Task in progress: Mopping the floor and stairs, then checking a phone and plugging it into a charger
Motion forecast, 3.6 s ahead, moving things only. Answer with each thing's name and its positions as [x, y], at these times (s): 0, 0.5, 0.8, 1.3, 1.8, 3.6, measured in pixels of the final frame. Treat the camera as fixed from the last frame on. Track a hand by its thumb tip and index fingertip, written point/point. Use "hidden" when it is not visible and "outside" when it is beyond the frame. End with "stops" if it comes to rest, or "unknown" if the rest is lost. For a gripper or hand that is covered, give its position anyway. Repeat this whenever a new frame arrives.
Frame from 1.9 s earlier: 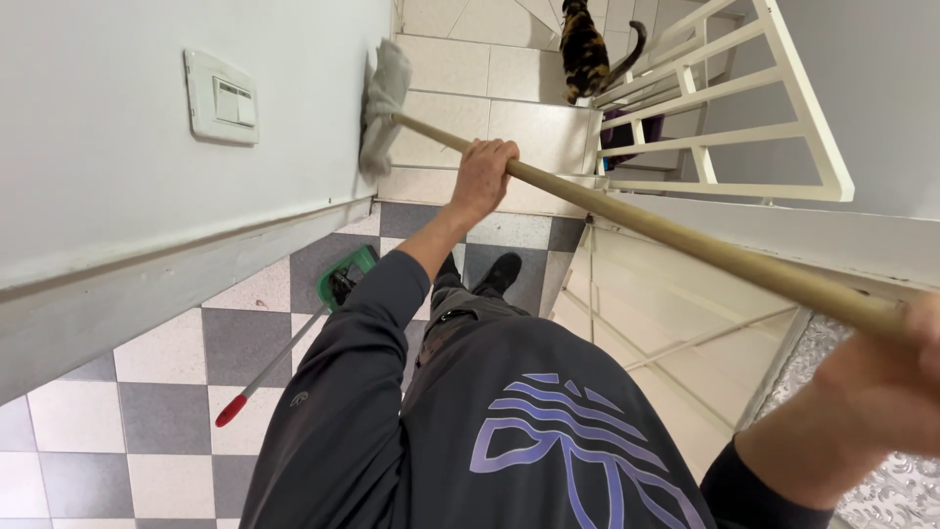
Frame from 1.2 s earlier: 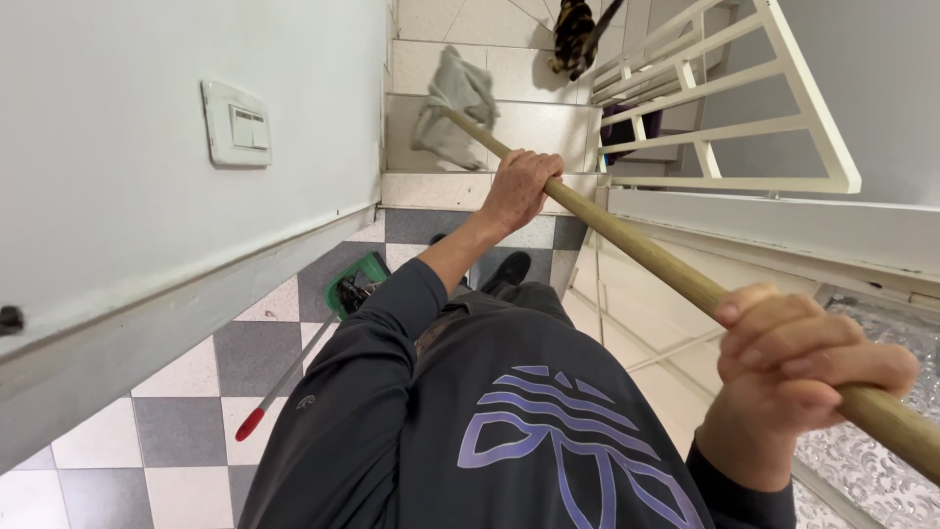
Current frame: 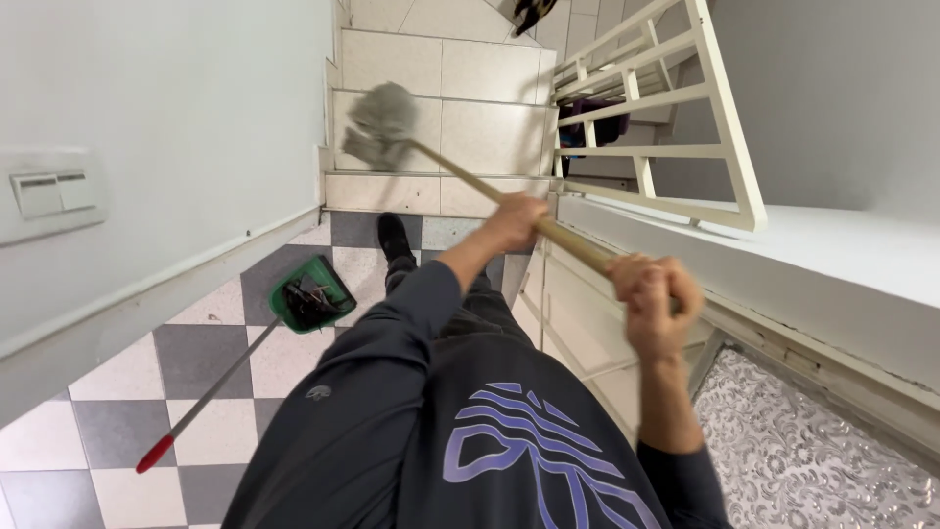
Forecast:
wooden-handled mop with gray cloth: [473, 181] [565, 165] [513, 167] [410, 171] [553, 166] [425, 309]
left hand: [545, 241]/[541, 233] [620, 216]/[603, 216] [581, 235]/[577, 237] [490, 228]/[488, 222] [615, 222]/[608, 224] [523, 351]/[518, 345]
right hand: [654, 273]/[634, 297] [628, 265]/[617, 282] [692, 278]/[679, 305] [588, 246]/[579, 268] [718, 258]/[699, 281] [658, 488]/[647, 494]

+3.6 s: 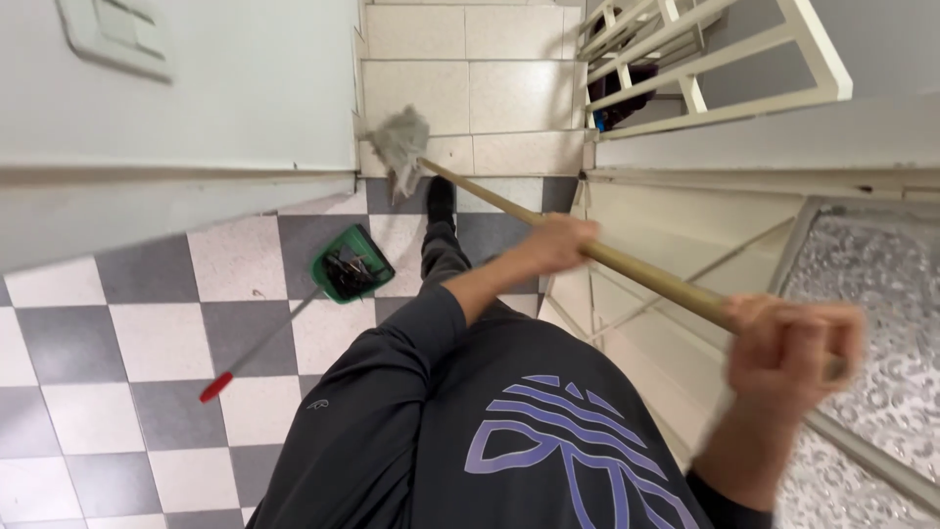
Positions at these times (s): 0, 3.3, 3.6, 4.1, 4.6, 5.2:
wooden-handled mop with gray cloth: [496, 200] [465, 37] [513, 6] outside outside outside
left hand: [595, 257]/[588, 251] [537, 113]/[535, 96] [581, 83]/[580, 79] [707, 21]/[702, 28] outside outside
right hand: [798, 312]/[781, 328] [636, 57]/[635, 71] outside outside outside outside

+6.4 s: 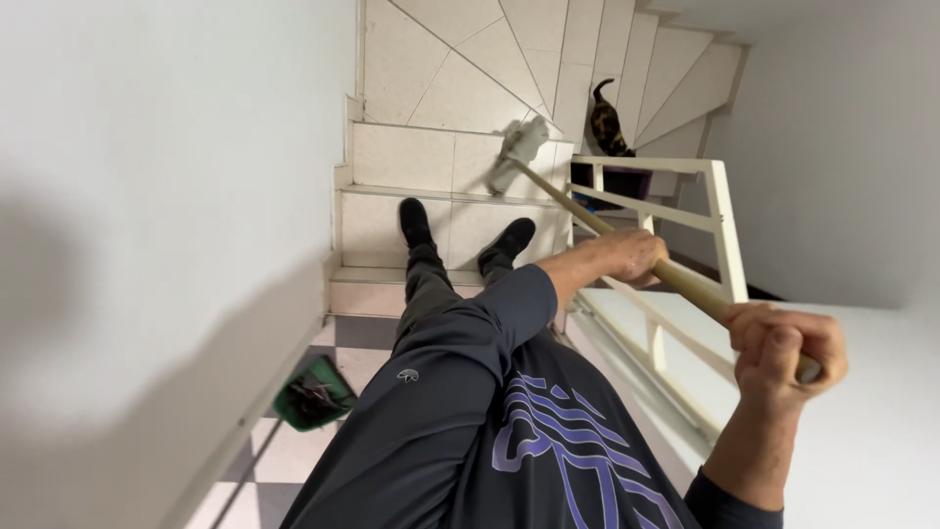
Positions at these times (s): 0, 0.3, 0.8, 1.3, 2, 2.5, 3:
wooden-handled mop with gray cloth: [573, 207] [474, 193] [503, 197] [619, 207] [443, 193] [604, 195] [635, 195]
left hand: [650, 274]/[643, 278] [561, 261]/[557, 258] [568, 265]/[571, 262] [662, 279]/[658, 279] [516, 253]/[506, 250] [644, 243]/[628, 253] [624, 271]/[603, 258]
right hand: [783, 330]/[755, 340] [662, 284]/[653, 301] [657, 286]/[645, 293] [783, 326]/[758, 324] [594, 273]/[586, 266] [709, 301]/[696, 303] [613, 321]/[608, 325]

